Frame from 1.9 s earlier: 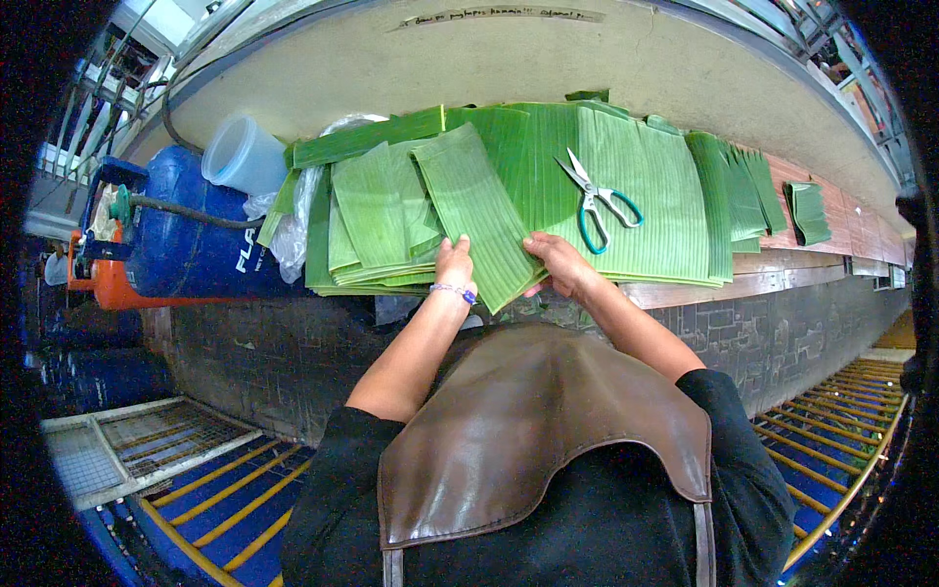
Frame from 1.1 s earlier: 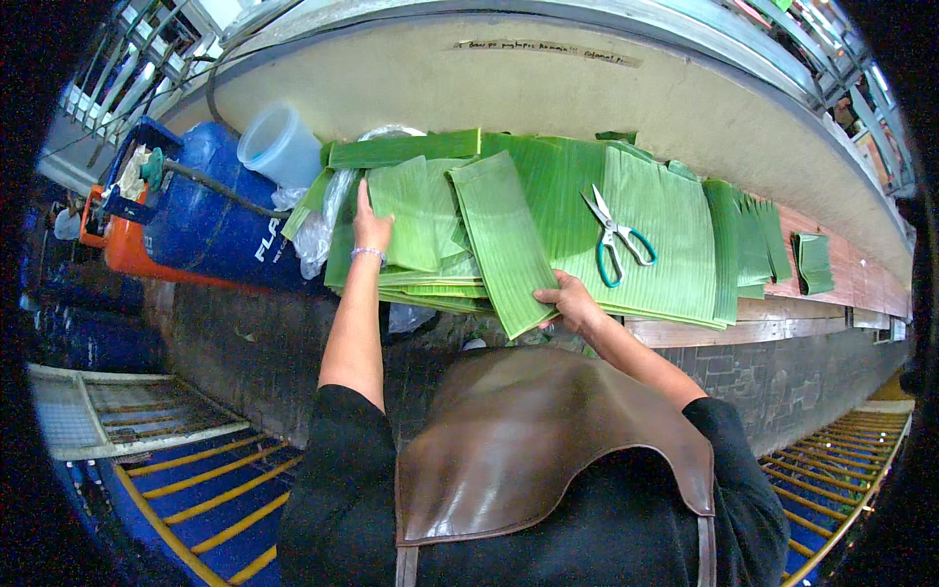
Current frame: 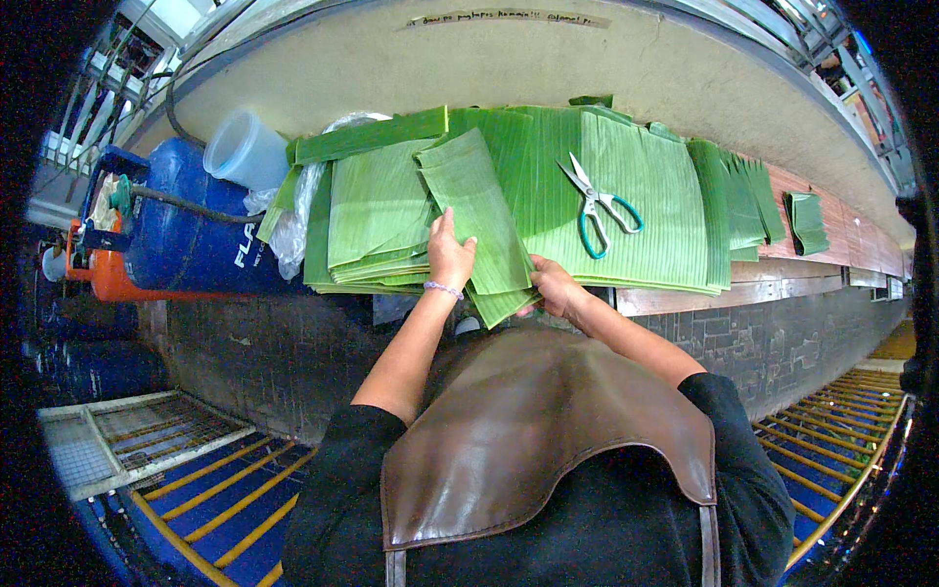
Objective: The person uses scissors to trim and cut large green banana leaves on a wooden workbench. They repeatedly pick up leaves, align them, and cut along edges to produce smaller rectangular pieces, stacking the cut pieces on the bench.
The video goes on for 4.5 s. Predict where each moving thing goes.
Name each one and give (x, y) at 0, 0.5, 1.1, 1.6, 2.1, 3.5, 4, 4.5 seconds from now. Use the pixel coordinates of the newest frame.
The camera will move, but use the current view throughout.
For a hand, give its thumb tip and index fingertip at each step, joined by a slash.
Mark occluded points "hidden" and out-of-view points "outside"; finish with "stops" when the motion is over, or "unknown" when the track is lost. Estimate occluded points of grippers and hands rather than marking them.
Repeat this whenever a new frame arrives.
teal-handled scissors: (596, 201) (596, 201) (596, 201) (596, 201) (593, 202) (514, 252) (509, 247) (506, 245)
bundle of cut banana leaf pieces: (478, 226) (478, 226) (479, 226) (468, 225) (436, 213) (389, 190) (392, 200) (390, 191)
left hand: (471, 243)/(446, 209) (472, 243)/(449, 209) (470, 245)/(437, 220) (470, 240)/(482, 224) (452, 241)/(461, 225) (406, 202)/(413, 187) stops
right hand: (520, 276)/(507, 261) (522, 257)/(513, 262) (518, 268)/(514, 262) (538, 262)/(529, 251) (579, 213)/(585, 204) (497, 269)/(503, 237) (492, 251)/(495, 254) (483, 250)/(495, 257)

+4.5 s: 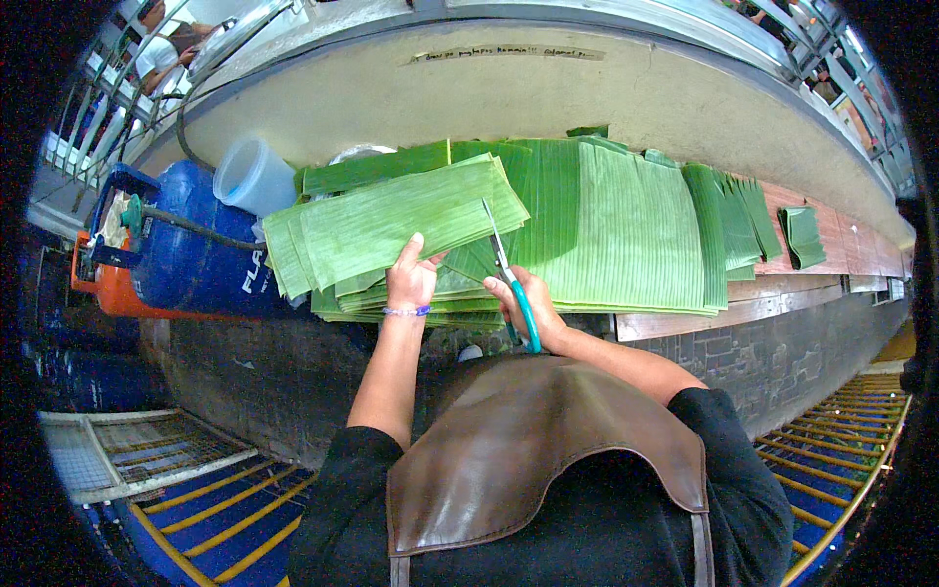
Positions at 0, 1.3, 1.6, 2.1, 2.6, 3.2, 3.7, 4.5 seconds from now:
teal-handled scissors: (508, 276) (511, 280) (516, 263) (525, 261) (528, 256) (580, 231) stops
bundle of cut banana leaf pieces: (396, 223) (399, 226) (406, 224) (423, 228) (426, 227) (411, 217) (479, 182) (484, 184)
left hand: (416, 235)/(421, 223) (421, 242)/(421, 231) (429, 243)/(431, 230) (449, 248)/(449, 232) (456, 245)/(452, 228) (435, 243)/(439, 229) (452, 241)/(443, 227) (478, 235)/(465, 208)
right hand: (485, 281)/(497, 287) (495, 301)/(496, 287) (501, 288)/(497, 267) (505, 271)/(507, 273) (511, 262)/(515, 267) (564, 250)/(588, 214) (488, 241)/(490, 219) (473, 227)/(495, 248)

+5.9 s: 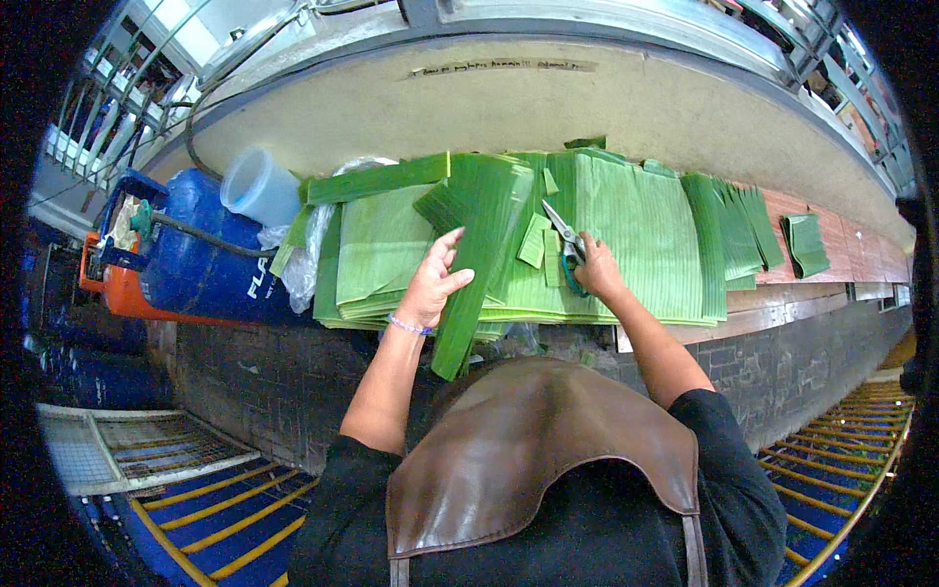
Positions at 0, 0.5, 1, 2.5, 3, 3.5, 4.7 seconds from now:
teal-handled scissors: (569, 242) (589, 234) (553, 265) (540, 251) (528, 223) (540, 244) (522, 292)
bundle of cut banana leaf pieces: (478, 264) (463, 267) (468, 281) (466, 275) (485, 228) (435, 195) (460, 181)
left hand: (473, 273)/(463, 230) (458, 285)/(463, 243) (461, 299)/(470, 255) (468, 270)/(476, 229) (462, 229)/(470, 212) (446, 217)/(443, 180) (475, 211)/(470, 176)
right hand: (580, 266)/(583, 235) (595, 251)/(578, 241) (559, 303)/(546, 259) (540, 256)/(534, 265) (511, 255)/(494, 226) (541, 271)/(525, 249) (518, 320)/(526, 288)

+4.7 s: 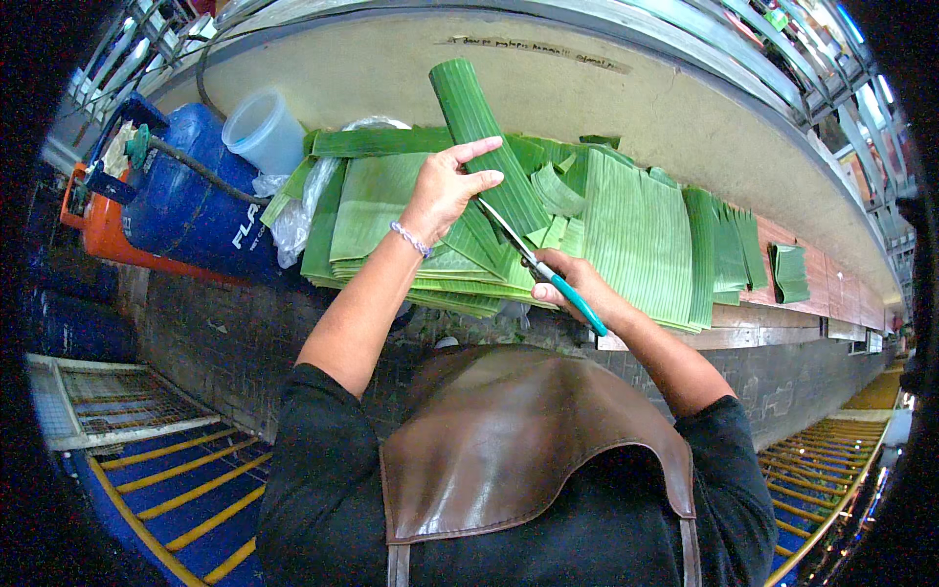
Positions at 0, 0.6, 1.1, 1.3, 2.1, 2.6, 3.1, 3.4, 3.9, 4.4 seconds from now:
teal-handled scissors: (537, 267) (529, 257) (533, 253) (536, 241) (532, 248) (536, 263) (560, 267) (558, 269) (544, 271) (525, 255)
bundle of cut banana leaf pieces: (487, 150) (487, 148) (470, 126) (468, 124) (467, 133) (463, 134) (486, 155) (488, 155) (481, 151) (444, 129)
left hand: (499, 182)/(498, 146) (495, 173)/(494, 143) (488, 153)/(477, 116) (491, 155)/(478, 115) (489, 158)/(476, 123) (476, 158)/(466, 125) (493, 178)/(491, 143) (498, 188)/(498, 151) (491, 185)/(491, 147) (463, 158)/(454, 123)
right hand: (529, 294)/(534, 267) (513, 281)/(526, 252) (516, 275)/(526, 242) (518, 260)/(527, 236) (512, 261)/(522, 245) (520, 287)/(529, 267) (549, 297)/(549, 255) (548, 297)/(549, 261) (528, 293)/(537, 270) (507, 270)/(521, 241)

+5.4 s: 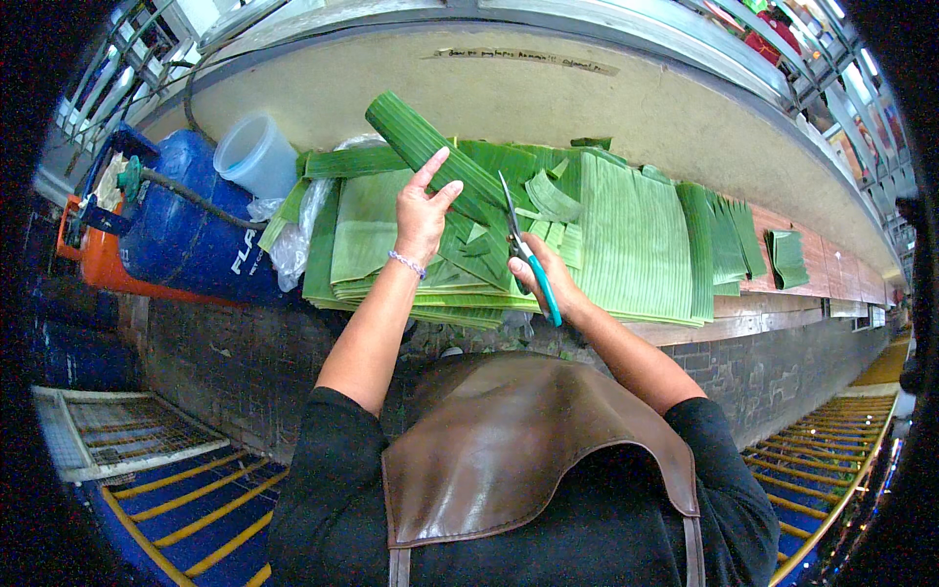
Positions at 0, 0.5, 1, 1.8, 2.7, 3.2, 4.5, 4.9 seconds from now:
teal-handled scissors: (522, 248) (527, 256) (545, 240) (530, 257) (525, 244) (557, 240) (562, 232) (562, 232)
bundle of cut banana leaf pieces: (434, 160) (445, 168) (451, 170) (458, 130) (467, 171) (547, 208) (746, 243) (735, 236)
left hand: (461, 187)/(447, 151) (467, 194)/(454, 158) (463, 199)/(454, 163) (466, 168)/(463, 124) (474, 196)/(467, 158) (522, 257)/(548, 239) (503, 328)/(513, 314) (478, 349)/(481, 334)
right hand: (505, 264)/(515, 240) (510, 267)/(515, 261) (524, 250)/(544, 229) (513, 274)/(515, 252) (505, 260)/(517, 248) (555, 238)/(565, 215) (754, 262)/(758, 261) (742, 268)/(747, 274)

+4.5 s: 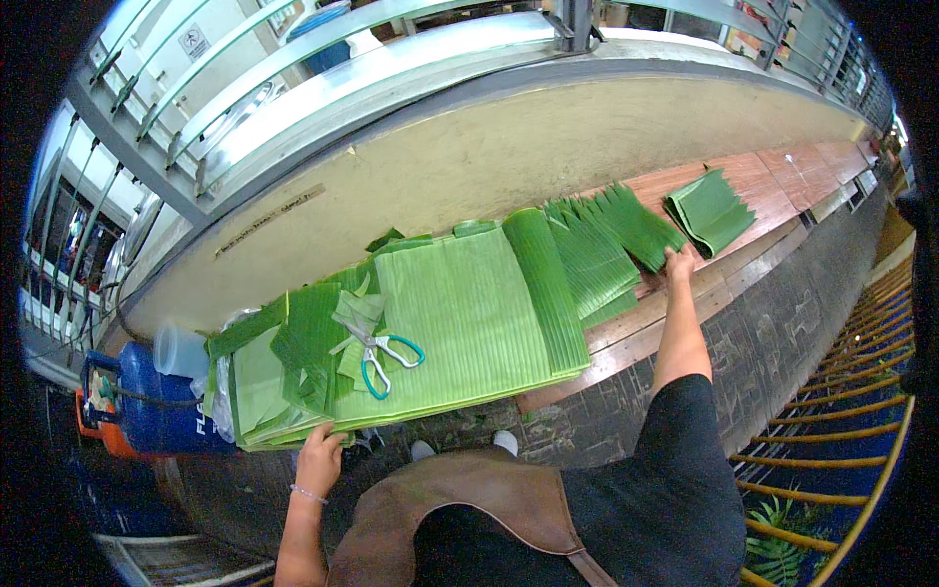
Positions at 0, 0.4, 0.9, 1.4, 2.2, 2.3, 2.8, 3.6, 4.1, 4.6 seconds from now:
teal-handled scissors: (376, 346) (376, 346) (376, 346) (382, 341) (390, 343) (386, 342) (480, 389) (550, 362) (548, 323) (561, 355)
left hand: (338, 450)/(342, 436) (332, 468)/(332, 455) (324, 435)/(320, 418) (347, 418)/(343, 393) (256, 425)/(246, 403) (254, 425)/(242, 401) (237, 416)/(246, 420) (226, 380)/(235, 375) (218, 359)/(228, 347) (223, 385)/(231, 375)
right hand: (667, 242)/(673, 237) (668, 250)/(679, 252) (474, 330)/(475, 315) (414, 355)/(410, 328) (408, 354)/(413, 332) (405, 356)/(411, 341) (480, 391)/(493, 373) (559, 343)/(561, 338) (554, 304)/(550, 293) (560, 343)/(571, 327)

